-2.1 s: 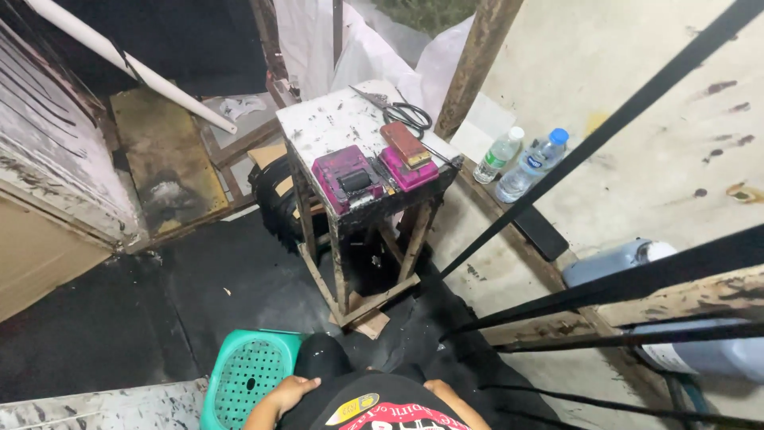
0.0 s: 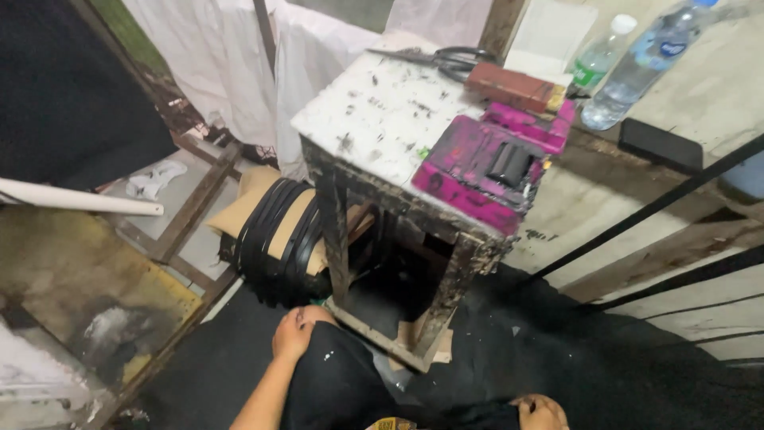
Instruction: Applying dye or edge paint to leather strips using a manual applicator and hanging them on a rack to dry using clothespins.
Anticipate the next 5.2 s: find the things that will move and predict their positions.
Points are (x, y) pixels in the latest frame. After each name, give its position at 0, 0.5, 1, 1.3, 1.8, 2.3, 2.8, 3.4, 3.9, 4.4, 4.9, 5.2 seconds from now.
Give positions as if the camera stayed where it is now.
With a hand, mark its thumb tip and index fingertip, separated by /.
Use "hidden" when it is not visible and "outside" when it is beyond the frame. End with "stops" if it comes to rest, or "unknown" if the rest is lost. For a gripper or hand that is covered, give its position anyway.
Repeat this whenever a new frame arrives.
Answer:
black leather strip: hidden hidden hidden hidden (276, 230) (311, 250) (317, 252) (330, 263) (326, 266) (330, 265) (312, 275) (291, 267)
left hand: (309, 321)/(302, 308) (297, 264)/(294, 262) (291, 263)/(286, 263) (281, 264)/(277, 262) (282, 267)/(279, 267) (318, 314)/(314, 301) (350, 344)/(335, 301) (350, 355)/(337, 313) (348, 336)/(331, 291) (352, 326)/(332, 280) (326, 311)/(311, 271) (281, 269)/(289, 254)
right hand: (527, 401)/(524, 403) (534, 429)/outside outside outside outside/(529, 428) (355, 346)/(355, 332) (327, 374)/(334, 310) (378, 347)/(395, 322) (452, 302)/(475, 280) (402, 355)/(411, 339) (374, 369)/(366, 356) (414, 366)/(408, 351)

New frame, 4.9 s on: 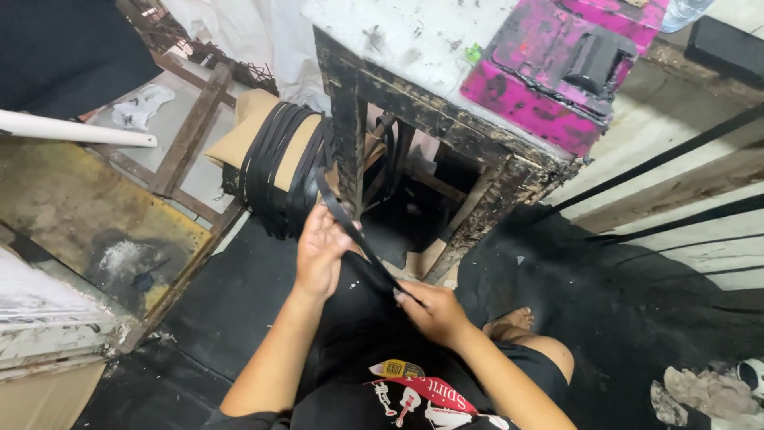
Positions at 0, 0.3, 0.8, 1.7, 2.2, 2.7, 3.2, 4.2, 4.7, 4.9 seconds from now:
black leather strip: (331, 201) (308, 191) (319, 200) (338, 187) (347, 186) (403, 203) (412, 242) outside (493, 2) (504, 4)
left hand: (348, 237)/(329, 197) (297, 194)/(305, 177) (292, 188)/(298, 185) (275, 142)/(278, 146) (223, 140)/(225, 131) (278, 208)/(278, 213) (362, 236)/(365, 215) outside outside (482, 2)/outside
right hand: (399, 295)/(390, 282) (440, 292)/(435, 277) (464, 297)/(475, 275) (500, 314)/(483, 303) (553, 303)/(553, 293) (588, 217)/(609, 194) (520, 234)/(524, 223) (590, 27)/(586, 9) (580, 25)/(575, 5) (584, 26)/(573, 7)

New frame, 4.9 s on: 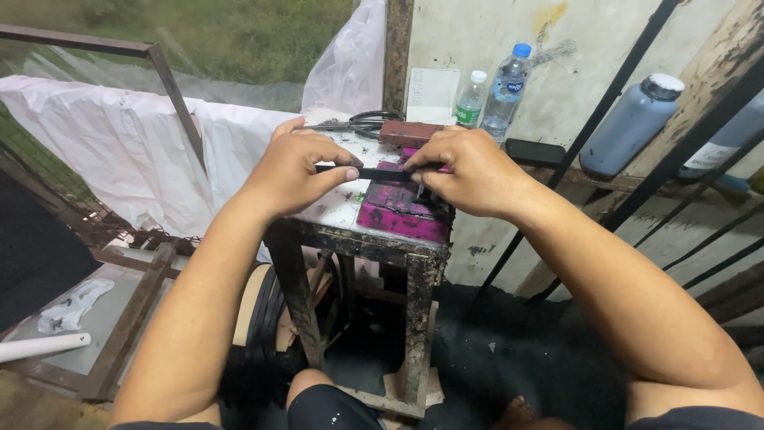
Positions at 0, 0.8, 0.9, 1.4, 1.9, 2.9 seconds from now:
black leather strip: (368, 173) (376, 172) (379, 174) (405, 180) (429, 184) (452, 189)
left hand: (356, 174)/(355, 165) (356, 169)/(355, 164) (360, 172)/(359, 166) (386, 179)/(388, 172) (407, 184)/(408, 178) (408, 189)/(402, 188)
right hand: (415, 176)/(405, 168) (419, 180)/(413, 174) (425, 181)/(418, 174) (457, 185)/(451, 181) (488, 188)/(483, 188) (572, 211)/(568, 207)

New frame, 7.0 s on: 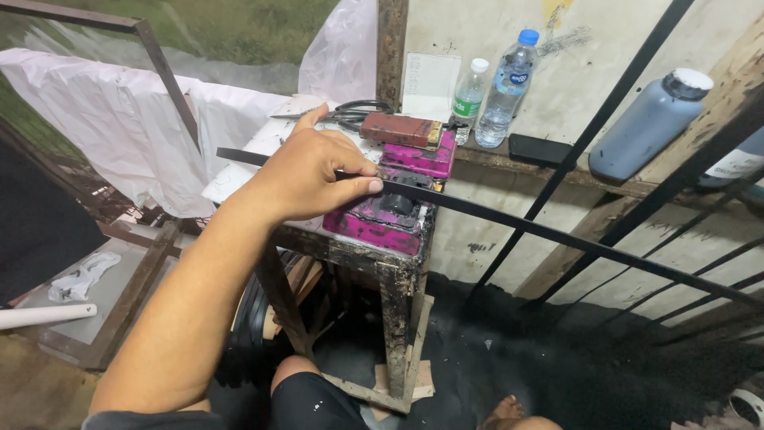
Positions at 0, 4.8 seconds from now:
black leather strip: (525, 226) (553, 251)
left hand: (377, 185)/(382, 179) (448, 183)/(451, 175)

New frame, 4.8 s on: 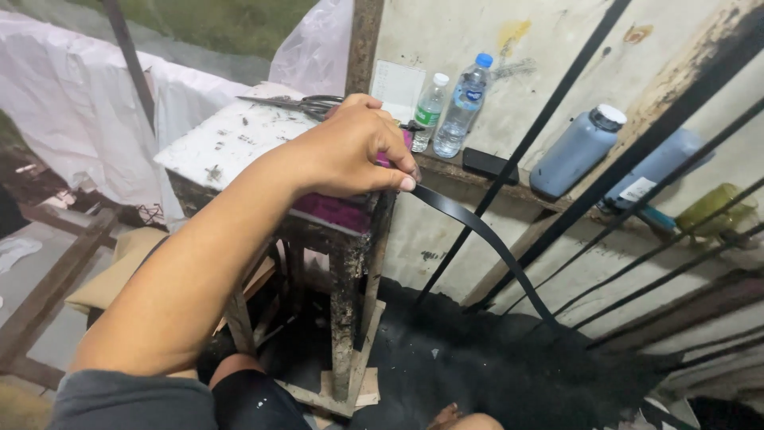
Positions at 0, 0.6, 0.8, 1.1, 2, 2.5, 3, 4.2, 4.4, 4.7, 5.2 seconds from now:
black leather strip: (507, 260) (565, 353) (549, 385) (520, 376) outside outside outside outside hidden hidden hidden
left hand: (412, 188)/(416, 180) (413, 143)/(398, 145) (420, 136)/(422, 143) (446, 144)/(455, 128) outside outside outside unknown

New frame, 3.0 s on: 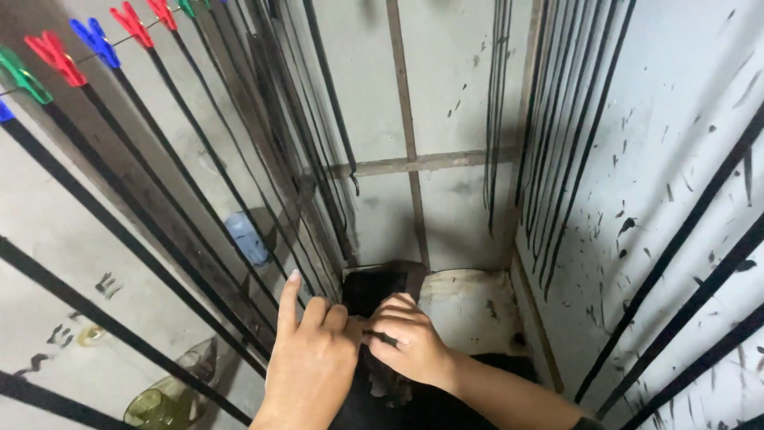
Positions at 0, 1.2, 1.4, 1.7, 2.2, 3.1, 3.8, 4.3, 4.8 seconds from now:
black leather strip: (368, 338) (433, 205) (438, 183) (459, 147) (486, 107) (516, 48) (527, 33) (527, 28) (525, 21)
right hand: (362, 329)/(364, 334) (448, 151)/(449, 139) (461, 120)/(462, 109) (484, 83)/(486, 75) (507, 40)/(506, 34) outside outside outside outside

